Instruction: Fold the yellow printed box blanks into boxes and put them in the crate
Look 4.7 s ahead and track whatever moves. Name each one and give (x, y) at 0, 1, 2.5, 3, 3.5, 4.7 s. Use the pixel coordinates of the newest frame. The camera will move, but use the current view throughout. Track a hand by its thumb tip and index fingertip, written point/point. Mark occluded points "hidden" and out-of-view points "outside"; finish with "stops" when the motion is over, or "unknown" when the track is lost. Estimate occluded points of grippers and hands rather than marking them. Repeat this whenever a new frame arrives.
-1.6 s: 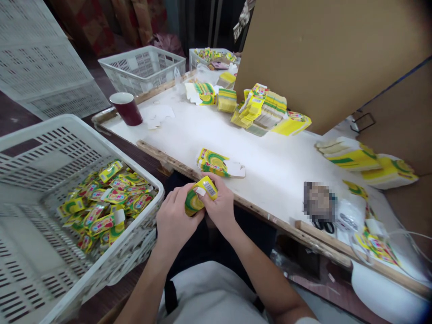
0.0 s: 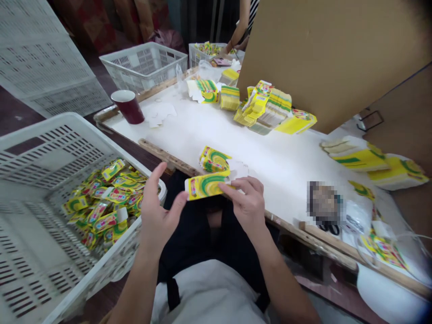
yellow printed box: (208, 185) (212, 211) (111, 178) (101, 173) hidden hidden
yellow printed box blank: (217, 159) (217, 159) (217, 159) (216, 160) (182, 202) (210, 192)
left hand: (190, 192)/(167, 165) (214, 222)/(215, 198) (150, 184)/(100, 170) (197, 197)/(189, 181) (164, 199)/(178, 182) (187, 189)/(182, 177)
right hand: (230, 190)/(215, 188) (207, 225)/(210, 187) (227, 169)/(226, 156) (230, 174)/(229, 162) (193, 213)/(198, 201) (234, 191)/(227, 188)

